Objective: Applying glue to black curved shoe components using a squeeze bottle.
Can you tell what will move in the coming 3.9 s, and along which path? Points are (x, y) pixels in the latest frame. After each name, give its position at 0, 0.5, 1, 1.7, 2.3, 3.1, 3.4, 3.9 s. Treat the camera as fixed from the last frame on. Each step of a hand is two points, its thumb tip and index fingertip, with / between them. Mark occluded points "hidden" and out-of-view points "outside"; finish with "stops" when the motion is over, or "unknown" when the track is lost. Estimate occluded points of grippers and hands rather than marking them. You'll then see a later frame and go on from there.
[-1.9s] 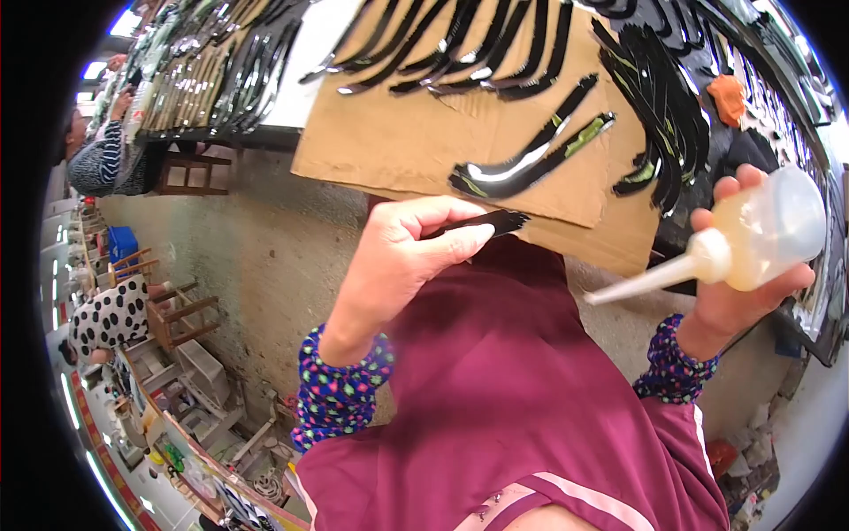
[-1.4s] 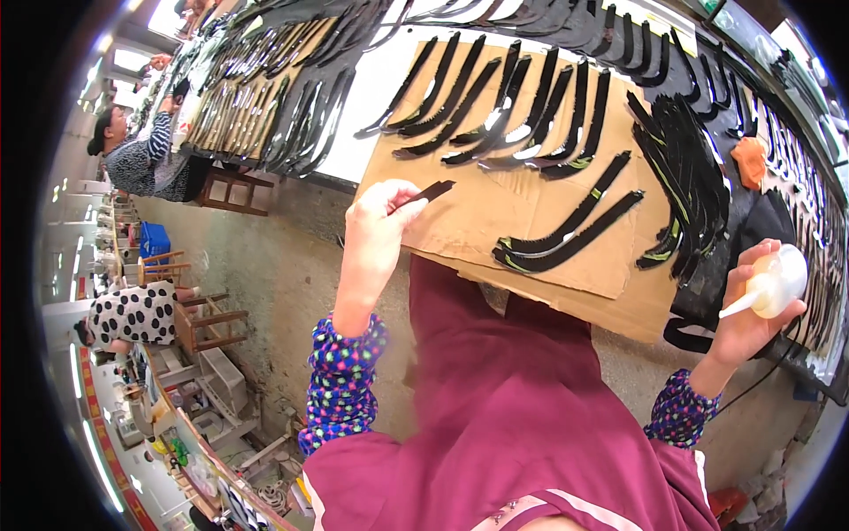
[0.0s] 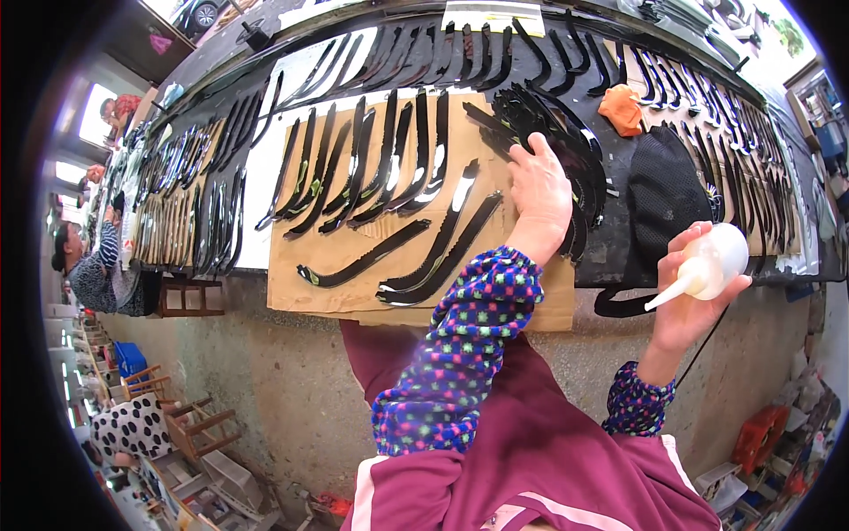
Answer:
translucent glue squeeze bottle: (711, 263) (711, 267) (657, 239) (612, 194) (609, 200) (632, 282) (631, 293) (630, 298)
black curved shoe strip: hidden (556, 183) (569, 169) (510, 156) (395, 357) (397, 357) (399, 356) (405, 354)
left hand: (557, 169)/(532, 150) (549, 181)/(521, 148) (571, 179)/(570, 166) (514, 192)/(523, 160) (407, 355)/(420, 322) (420, 363)/(435, 349) stops
right hand: (747, 286)/(720, 226) (746, 289)/(724, 231) (703, 239)/(648, 196) (650, 187)/(611, 168) (650, 188)/(610, 171) (665, 356)/(644, 185) (654, 376)/(640, 191) (654, 386)/(635, 197)

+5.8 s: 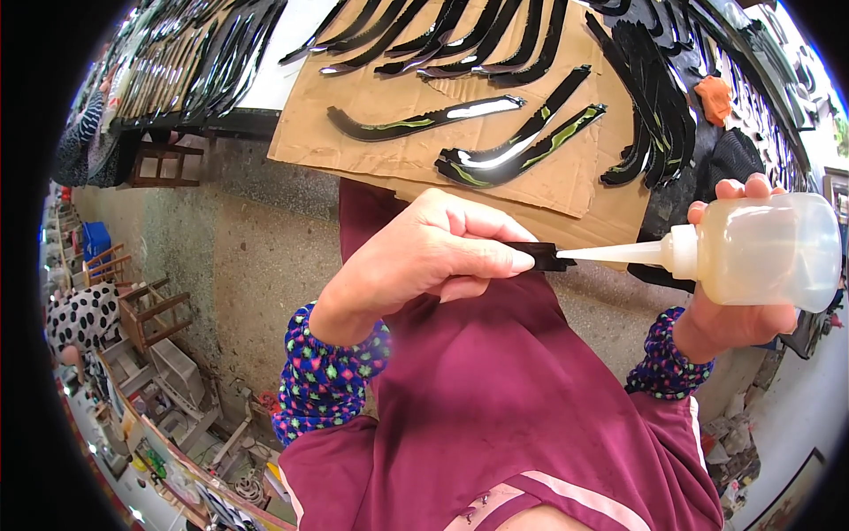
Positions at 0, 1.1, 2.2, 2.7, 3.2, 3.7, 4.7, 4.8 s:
translucent glue squeeze bottle: (759, 251) (752, 247) (748, 248) (752, 243) (748, 241) (743, 238) (731, 245) (726, 243)
black curved shoe strip: (497, 251) (497, 252) (488, 240) (487, 240) (497, 255) (496, 252) (478, 241) (474, 240)
left hand: (522, 267)/(531, 253) (518, 270)/(529, 256) (502, 254)/(516, 244) (498, 257)/(512, 243) (505, 272)/(519, 261) (502, 268)/(517, 258) (481, 249)/(497, 238) (479, 247)/(496, 237)
right hand: (782, 383)/(782, 191) (783, 327)/(756, 171) (780, 352)/(760, 177) (792, 345)/(763, 171) unknown

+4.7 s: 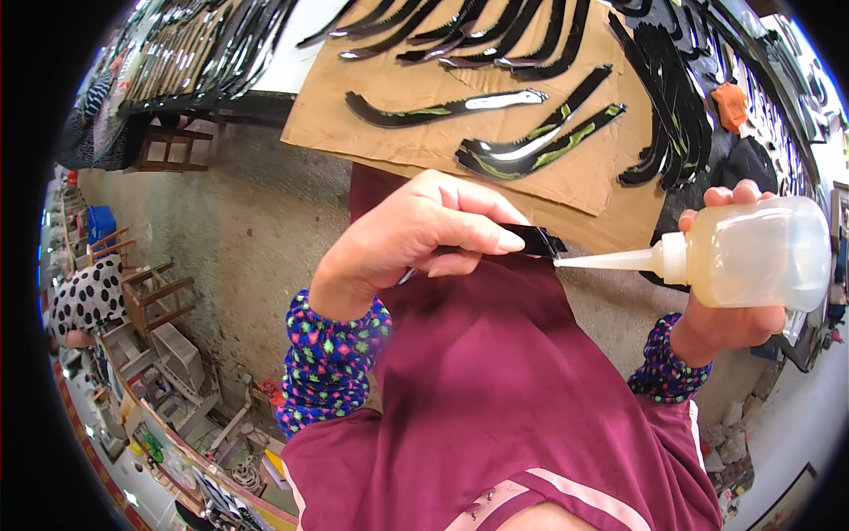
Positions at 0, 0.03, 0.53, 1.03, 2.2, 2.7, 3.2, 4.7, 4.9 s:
translucent glue squeeze bottle: (748, 255) (744, 253) (744, 218) (750, 216) hidden hidden hidden (783, 213) (778, 209)
black curved shoe strip: (494, 236) (488, 235) (295, 95) (334, 89) (345, 90) stops
left hand: (504, 245)/(520, 234) (502, 242)/(519, 234) (325, 90)/(337, 87) (391, 90)/(388, 85) (607, 42)/(602, 40) unknown
right hand: (776, 347)/(759, 183) (776, 345)/(756, 181) (780, 255)/(747, 175) (787, 253)/(754, 175) unknown

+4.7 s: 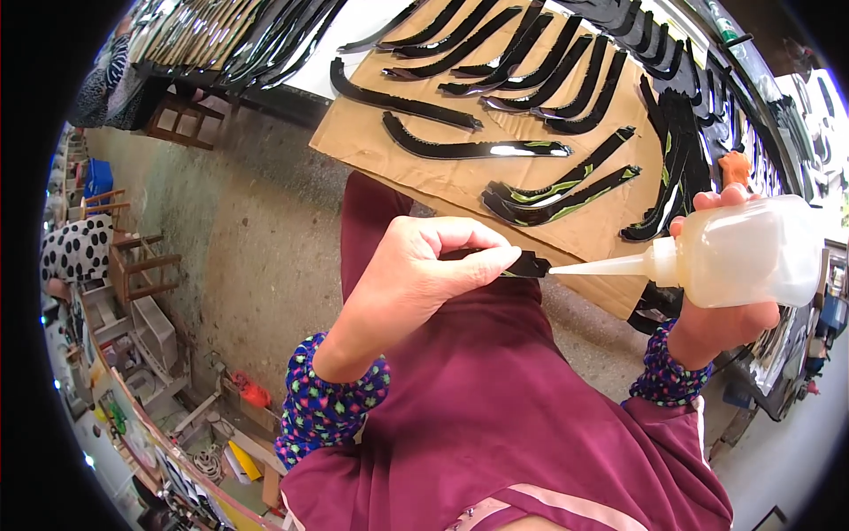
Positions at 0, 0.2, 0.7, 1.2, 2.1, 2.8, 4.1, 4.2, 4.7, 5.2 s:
translucent glue squeeze bottle: (743, 254) (739, 250) (737, 252) (737, 248) (736, 254) (739, 260) (737, 262) (735, 263) (735, 268) (727, 263)
black curved shoe strip: (471, 255) (472, 257) (482, 253) (486, 252) (490, 257) (494, 250) (492, 251) (492, 252) (489, 253) (485, 256)
left hand: (507, 258)/(510, 255) (512, 258)/(514, 255) (520, 259)/(521, 256) (526, 259)/(528, 259) (533, 262)/(534, 261) (536, 253)/(537, 250) (535, 251)/(534, 252) (537, 255)/(534, 254) (527, 258)/(526, 256) (528, 262)/(528, 263)
right hand: (776, 318)/(738, 174) (772, 319)/(735, 172) (765, 316)/(735, 183) (774, 309)/(744, 175) (773, 313)/(743, 179) (765, 321)/(741, 193) (771, 318)/(740, 195) (765, 320)/(737, 197) (762, 324)/(736, 202) (759, 318)/(728, 200)

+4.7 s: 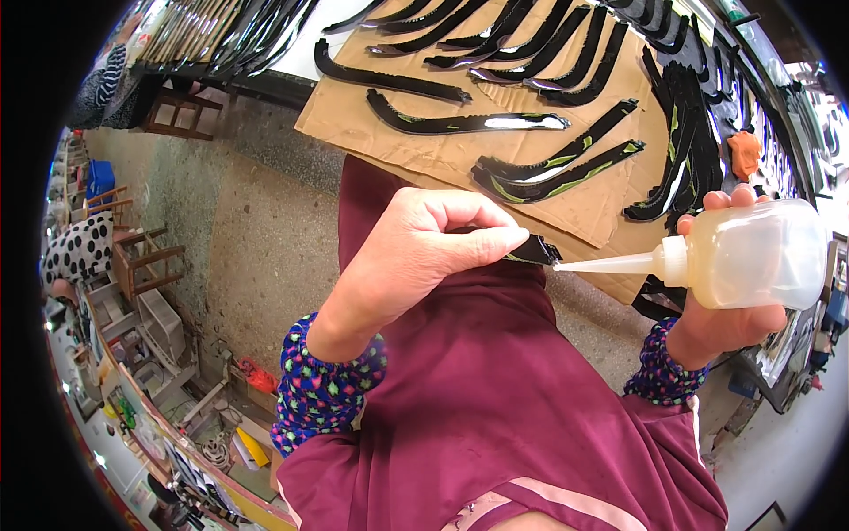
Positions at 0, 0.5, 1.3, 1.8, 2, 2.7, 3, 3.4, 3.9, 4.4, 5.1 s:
translucent glue squeeze bottle: (748, 256) (740, 250) (749, 264) (745, 286) (744, 280) (754, 306) (752, 309) (749, 314) (758, 297) (752, 285) (750, 282)
black curved shoe strip: (472, 234) (468, 237) (366, 143) (429, 137) (444, 133) stops
black curved shoe strip: hidden hidden hidden hidden hidden hidden hidden (664, 142) (590, 221) (526, 259) (532, 257)
left hand: (514, 239)/(514, 237) (515, 243)/(517, 244) (373, 123)/(373, 130) (486, 122)/(480, 120) (493, 123)/(495, 116) (668, 136)/(652, 114) (649, 136)/(637, 119) (663, 155)/(666, 129) (621, 229)/(620, 232) (560, 277)/(557, 269) (563, 276)/(561, 272)
right hand: (777, 323)/(750, 183) (775, 317)/(741, 180) (777, 299)/(754, 228) (769, 322)/(750, 251) (769, 318)/(750, 246) (770, 343)/(768, 283) (765, 345)/(765, 285) (762, 351)/(763, 295) (776, 339)/(772, 268) (778, 346)/(762, 223) (774, 338)/(758, 220)

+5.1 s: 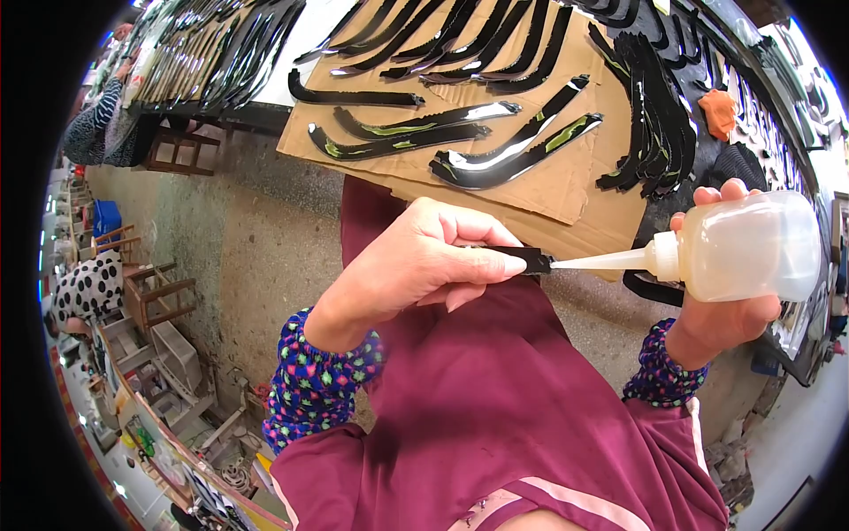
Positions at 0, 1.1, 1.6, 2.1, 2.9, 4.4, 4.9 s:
black curved shoe strip: (480, 252) (496, 264) (498, 260) (500, 255) (500, 246) (338, 212) (305, 123)
left hand: (513, 269)/(517, 265) (525, 282)/(529, 278) (527, 276)/(529, 272) (522, 270)/(527, 265) (523, 258)/(527, 252) (359, 188)/(369, 205) (341, 123)/(331, 119)

